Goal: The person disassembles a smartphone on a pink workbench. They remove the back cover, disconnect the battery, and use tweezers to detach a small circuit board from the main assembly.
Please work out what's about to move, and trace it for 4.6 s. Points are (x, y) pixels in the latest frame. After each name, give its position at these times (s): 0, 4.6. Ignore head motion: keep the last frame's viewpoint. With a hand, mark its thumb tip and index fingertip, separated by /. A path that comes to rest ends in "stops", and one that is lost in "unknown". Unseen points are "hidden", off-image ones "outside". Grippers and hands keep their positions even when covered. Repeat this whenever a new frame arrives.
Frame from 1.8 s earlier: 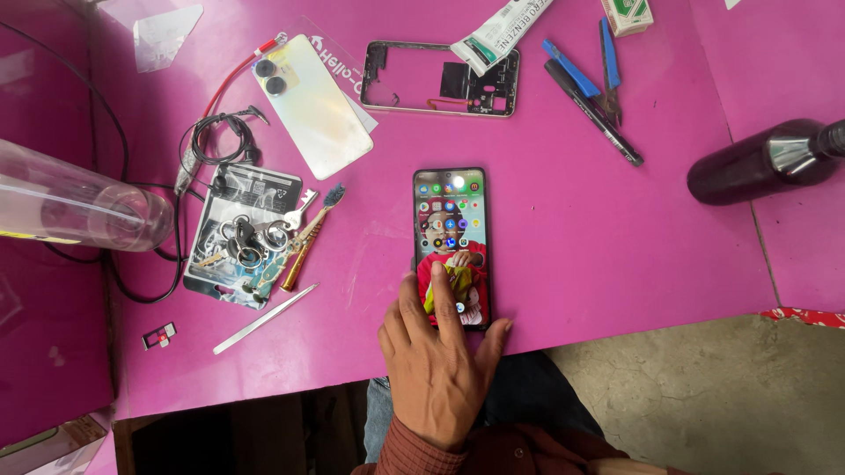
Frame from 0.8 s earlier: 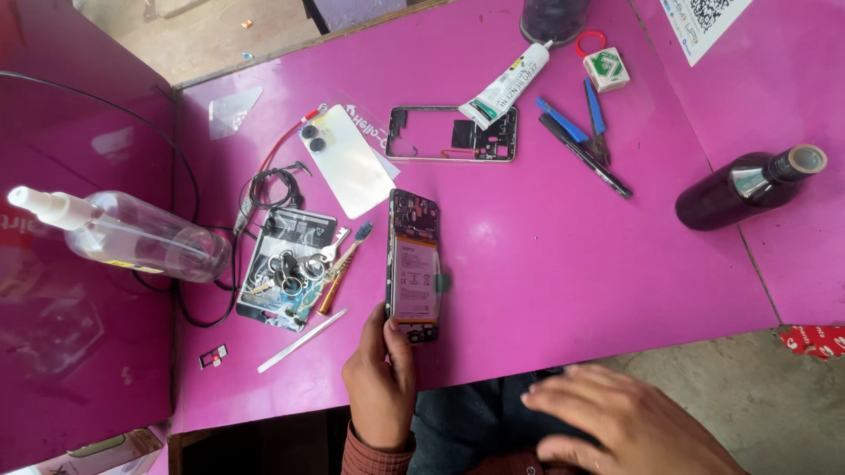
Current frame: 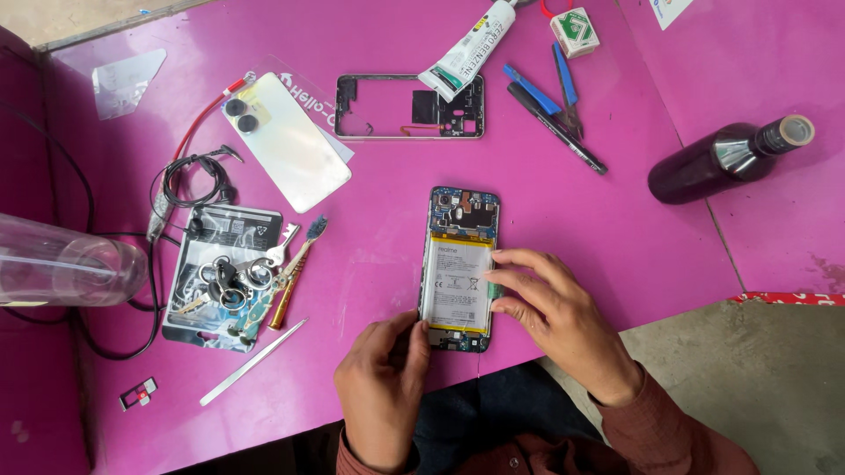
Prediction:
smartphone with open back: (461, 269) (566, 216)
left hand: (421, 326)/(413, 317) (600, 255)/(579, 263)
right hand: (494, 310)/(486, 275) (567, 291)/(580, 251)

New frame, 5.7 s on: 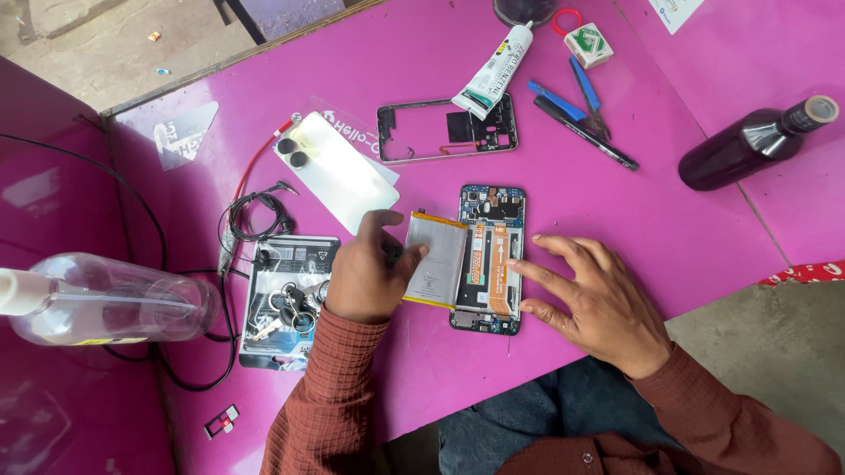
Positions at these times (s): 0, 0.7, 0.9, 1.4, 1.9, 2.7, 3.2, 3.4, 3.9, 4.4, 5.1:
smartphone with open back: (488, 259) (490, 256) (487, 254) (489, 239) (505, 200) (495, 173) (497, 166) (496, 172) (492, 170) (505, 179) (496, 178)
silver phone battery with yellow edges: (433, 261) (435, 260) (426, 188) stops
metal tweezers: hidden hidden hidden hidden (312, 258) (312, 258) (312, 258) (315, 265) (351, 293) (413, 325) (432, 317)
left hand: (422, 247)/(394, 219) (435, 243)/(417, 240) (471, 259)/(453, 257) (479, 244)/(453, 251) (460, 273)/(447, 256) (469, 265)/(466, 228) (367, 265)/(351, 243) (323, 284)/(303, 264) (359, 310)/(343, 291) (444, 332)/(446, 298) (456, 301)/(447, 286)
right hand: (523, 309)/(514, 259) (523, 304)/(512, 257) (521, 300)/(510, 254) (520, 329)/(512, 271) (508, 291)/(508, 252) (502, 274)/(504, 233) (499, 264)/(497, 231) (501, 265)/(499, 230) (500, 263)/(499, 229) (509, 270)/(507, 233) (507, 270)/(500, 237)

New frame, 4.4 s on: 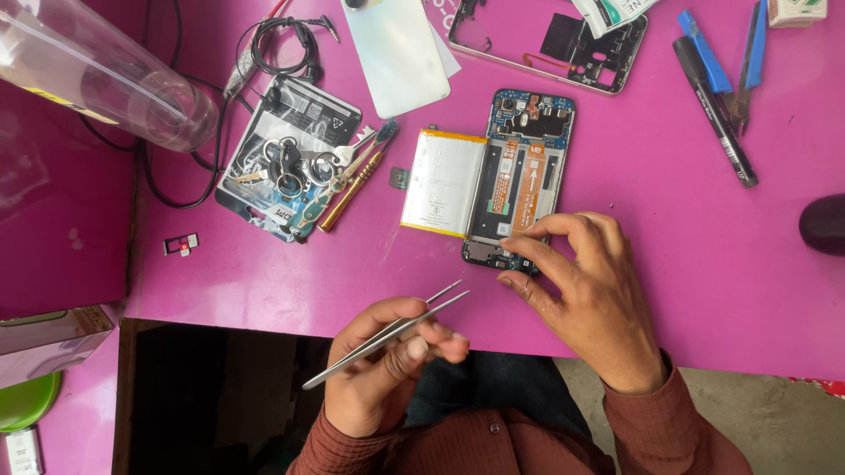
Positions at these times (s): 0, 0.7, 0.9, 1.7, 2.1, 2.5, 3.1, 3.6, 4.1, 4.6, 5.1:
smartphone with open back: (520, 182) (511, 178) (513, 178) (511, 177) stops
metal tweezers: (385, 336) (410, 334) (404, 327) (399, 312) (405, 303) (406, 305) (432, 331) (430, 326) (445, 329) (458, 329) (437, 323)
left hand: (418, 343)/(427, 304) (438, 310)/(432, 293) (439, 311)/(431, 293) (429, 304)/(430, 280) (436, 302)/(434, 275) (431, 301)/(436, 275) (449, 319)/(455, 285) (453, 308)/(449, 285) (454, 313)/(459, 287) (466, 313)/(469, 290) (452, 312)/(464, 282)

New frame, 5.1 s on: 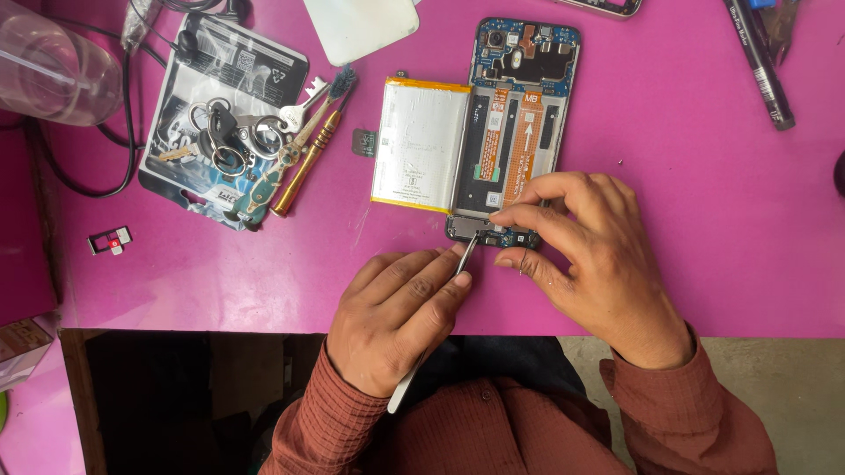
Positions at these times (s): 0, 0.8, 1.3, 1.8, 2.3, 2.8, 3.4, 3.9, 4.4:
smartphone with open back: (514, 135) (513, 132) (513, 135) (512, 131) (511, 127) (514, 125) (513, 134) (516, 133) (530, 131)
metal tweezers: (434, 323) (451, 327) (364, 275) (370, 280) (392, 219) (373, 216) (356, 233) (371, 222) (371, 243)
left hand: (452, 302)/(464, 269) (461, 297)/(461, 282) (409, 269)/(406, 242) (418, 269)/(408, 237) (438, 243)/(434, 224) (426, 235)/(426, 211) (398, 229)/(415, 214) (405, 223)/(422, 211) (416, 240)/(424, 218)
right hand: (498, 263)/(501, 222) (495, 256)/(502, 218) (497, 257)/(503, 221) (495, 255)/(501, 219) (491, 257)/(497, 221) (493, 255)/(499, 218) (496, 258)/(503, 221) (497, 255)/(505, 218) (481, 259)/(495, 205)

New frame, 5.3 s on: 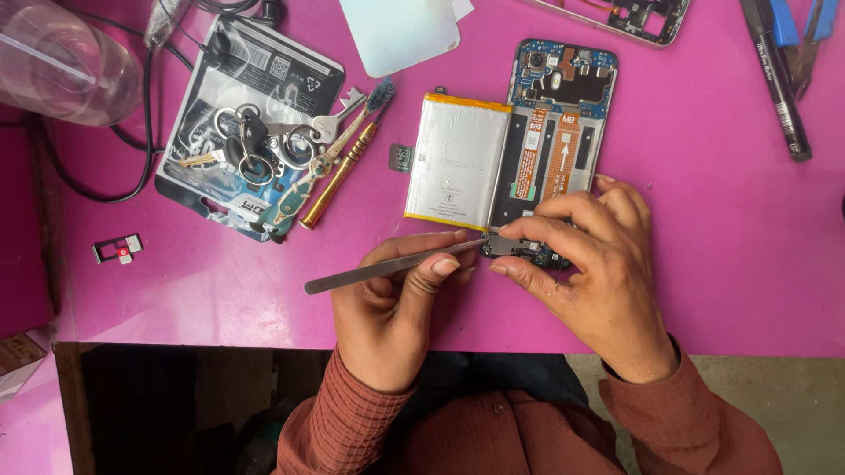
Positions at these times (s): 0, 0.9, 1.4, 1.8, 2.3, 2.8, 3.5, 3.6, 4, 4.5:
metal tweezers: (396, 264) (405, 277) (404, 278) (403, 279) (410, 291) (432, 301) (464, 331) (467, 327) (442, 310) (443, 305)
left hand: (446, 258)/(452, 240) (453, 269)/(453, 244) (453, 266)/(453, 242) (454, 266)/(454, 245) (472, 275)/(455, 244) (490, 270)/(473, 241) (525, 293)/(499, 258) (528, 297)/(493, 253) (506, 294)/(465, 246) (513, 300)/(492, 255)

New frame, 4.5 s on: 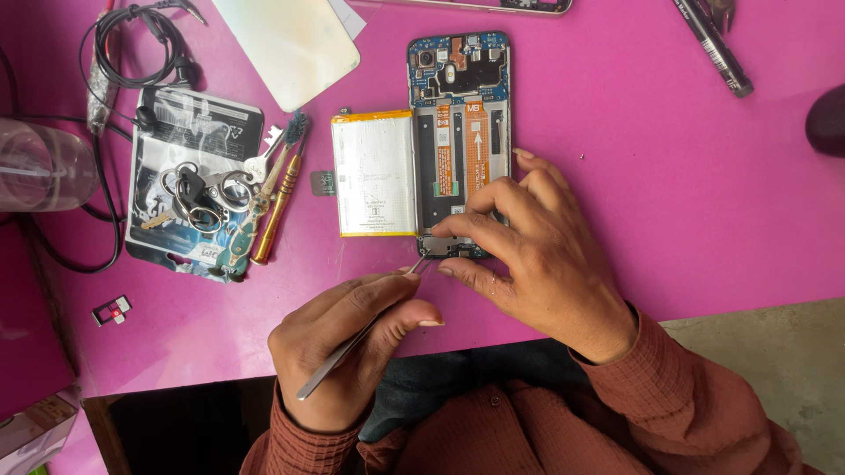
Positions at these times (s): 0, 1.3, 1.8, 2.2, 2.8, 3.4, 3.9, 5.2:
smartphone with open back: (463, 145) (456, 157) (457, 145) (440, 142) (450, 149) (456, 145) (445, 148) (448, 144)
metal tweezers: (360, 331) (349, 346) (360, 353) (371, 364) (353, 342) (364, 332) (381, 338) (327, 329)
left hand: (433, 315)/(407, 274) (379, 312)/(374, 286) (402, 328)/(387, 312) (416, 330)/(397, 307) (399, 300)/(376, 284) (409, 292)/(395, 274) (393, 329)/(418, 281) (372, 303)/(362, 285)
right hand: (444, 273)/(443, 234) (440, 280)/(443, 241) (438, 271)/(436, 236) (434, 289)/(429, 269) (436, 274)/(434, 235) (438, 266)/(437, 234) (434, 270)/(433, 237) (434, 274)/(434, 244)

